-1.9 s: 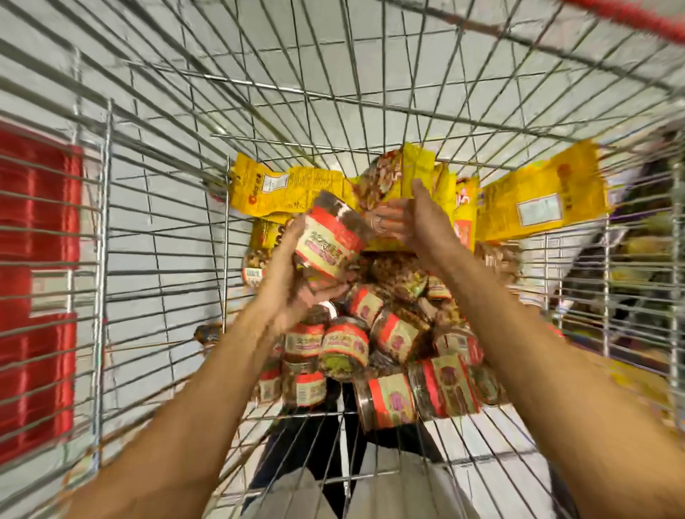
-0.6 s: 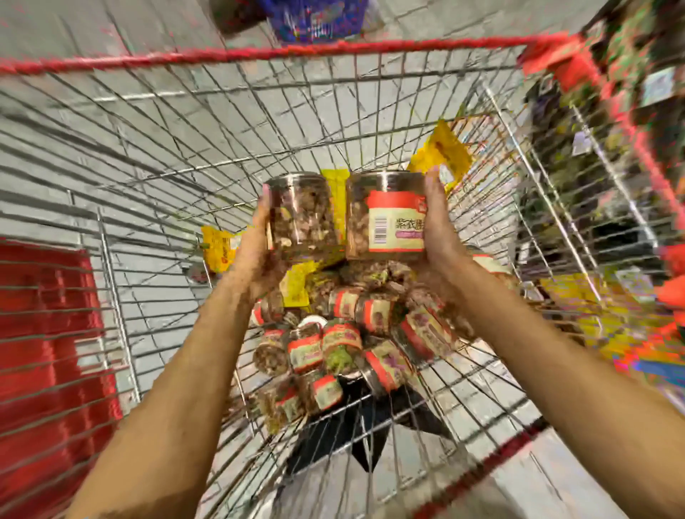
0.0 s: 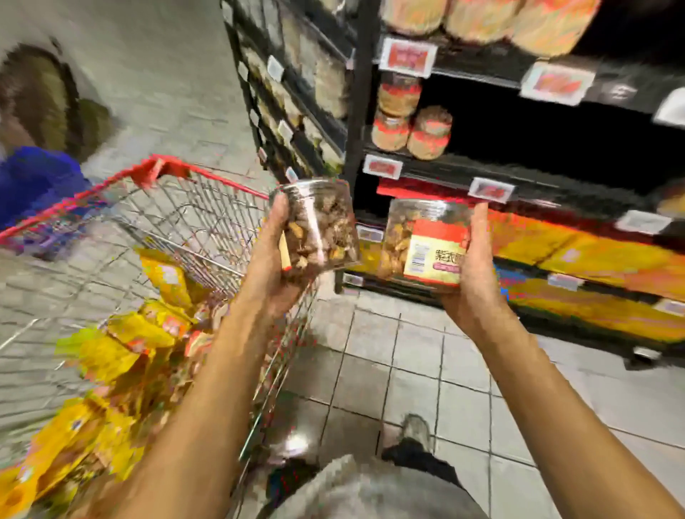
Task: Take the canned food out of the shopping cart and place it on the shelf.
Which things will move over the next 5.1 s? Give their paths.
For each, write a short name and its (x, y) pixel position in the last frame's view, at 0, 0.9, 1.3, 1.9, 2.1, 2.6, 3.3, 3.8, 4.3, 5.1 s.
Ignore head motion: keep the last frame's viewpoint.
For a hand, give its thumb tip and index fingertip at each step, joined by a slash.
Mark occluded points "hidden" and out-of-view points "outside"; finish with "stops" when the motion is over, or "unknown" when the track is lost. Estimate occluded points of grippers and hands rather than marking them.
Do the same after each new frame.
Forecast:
cashew jar with red and yellow label: (426, 243) (503, 140) (494, 141) (495, 141) (496, 139) (478, 139) (474, 134) (474, 134) (474, 134) hidden
cashew jar with red and yellow label: (318, 225) (437, 119) (441, 100) (438, 93) (441, 99) (441, 99) (441, 99) (443, 98) (448, 98) hidden
left hand: (287, 199)/(335, 210) (466, 106)/(425, 99) (472, 96)/(429, 91) (465, 86)/(406, 77) (453, 116)/(435, 105) (459, 148)/(452, 138) (422, 139)/(415, 124) (435, 126)/(418, 109) (419, 154)/(420, 142) outside
right hand: (471, 207)/(418, 217) (526, 125)/(495, 133) (523, 124)/(491, 128) (519, 124)/(491, 130) (515, 119)/(487, 131) (480, 131)/(473, 122) (481, 81)/(463, 87) (471, 80)/(455, 95) (478, 125)/(465, 123) (125, 410)/(117, 434)

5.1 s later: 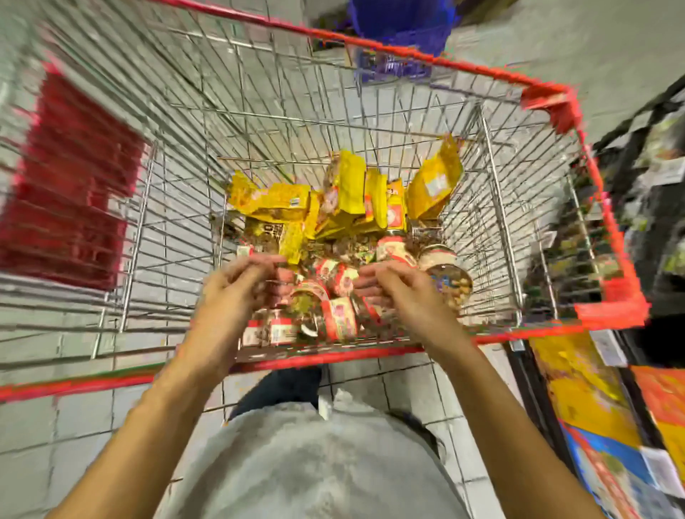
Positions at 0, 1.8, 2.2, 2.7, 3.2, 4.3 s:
cashew jar with red and yellow label: hidden (291, 229) (300, 247) (319, 258) (318, 249) outside
cashew jar with red and yellow label: hidden (270, 265) (270, 265) (275, 269) (270, 265) outside
left hand: (264, 256)/(282, 253) (256, 170)/(267, 175) (263, 211)/(274, 217) (288, 278)/(275, 280) (282, 262)/(268, 270) outside
right hand: (371, 269)/(352, 275) (299, 193)/(277, 212) (310, 200)/(294, 220) (336, 217)/(312, 238) (338, 215)/(309, 232) outside

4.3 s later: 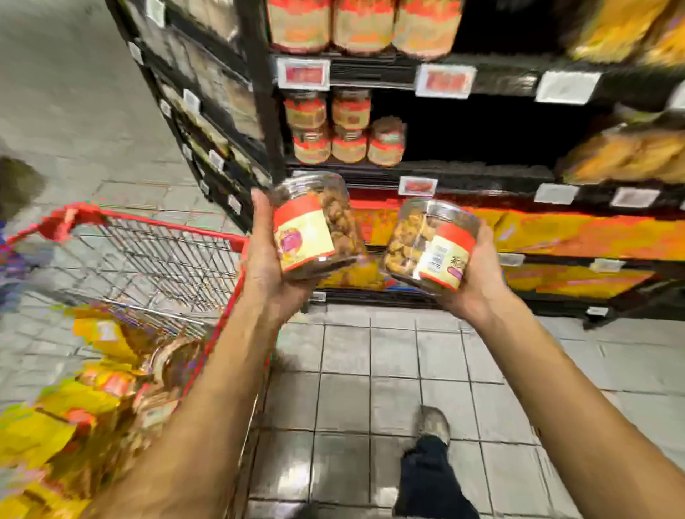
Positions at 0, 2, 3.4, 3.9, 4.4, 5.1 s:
cashew jar with red and yellow label: (430, 246) (450, 163) (425, 143) stops
cashew jar with red and yellow label: (316, 226) (396, 112) stops
left hand: (264, 187)/(335, 204) (393, 97)/(364, 91) (377, 120)/(389, 116) (358, 156)/(371, 152) (251, 434)/(276, 406) outside
right hand: (474, 219)/(417, 224) (476, 141)/(455, 145) (426, 93)/(408, 103) (417, 138)/(404, 141) (312, 307)/(307, 330) (81, 368)/(62, 391)

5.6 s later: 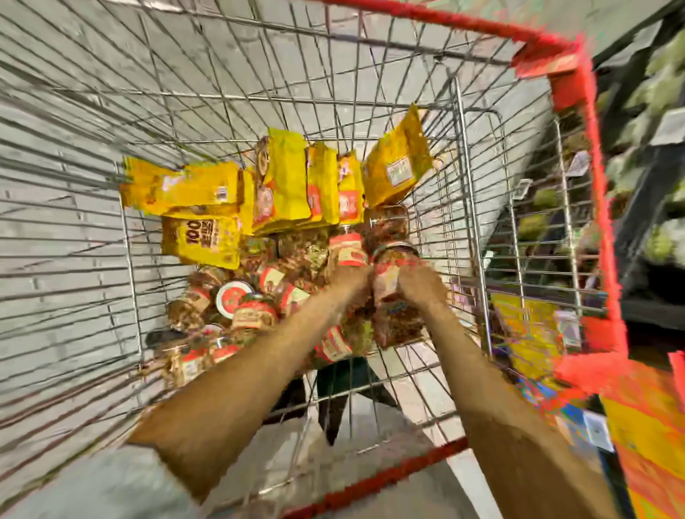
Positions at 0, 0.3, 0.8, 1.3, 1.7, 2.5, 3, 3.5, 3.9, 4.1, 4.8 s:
large peanut jar with silver lid: (394, 275) (382, 262) (355, 231) (374, 222) (403, 229) (394, 250) outside outside outside outside outside
cashew jar with red and yellow label: (387, 225) (387, 225) hidden hidden hidden hidden hidden outside outside outside outside

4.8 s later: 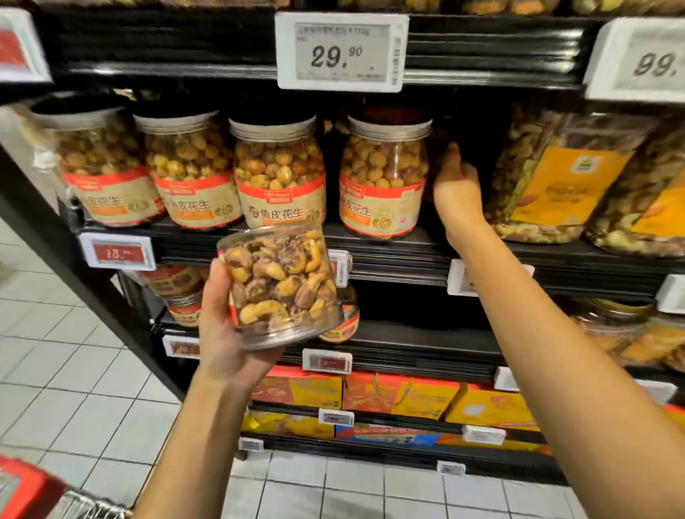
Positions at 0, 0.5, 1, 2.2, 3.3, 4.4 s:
cashew jar with red and yellow label: (280, 285) (276, 282) (304, 285) (362, 356) (339, 279) (338, 279)
left hand: (230, 256)/(292, 233) (230, 265)/(289, 232) (295, 252)/(326, 255) (291, 320)/(347, 334) (302, 287)/(320, 266) (308, 336)/(323, 311)
right hand: (446, 144)/(430, 163) (445, 147)/(403, 170) (383, 226)/(350, 248) (411, 361)/(382, 345) (375, 267)/(351, 259) (369, 295)/(350, 296)

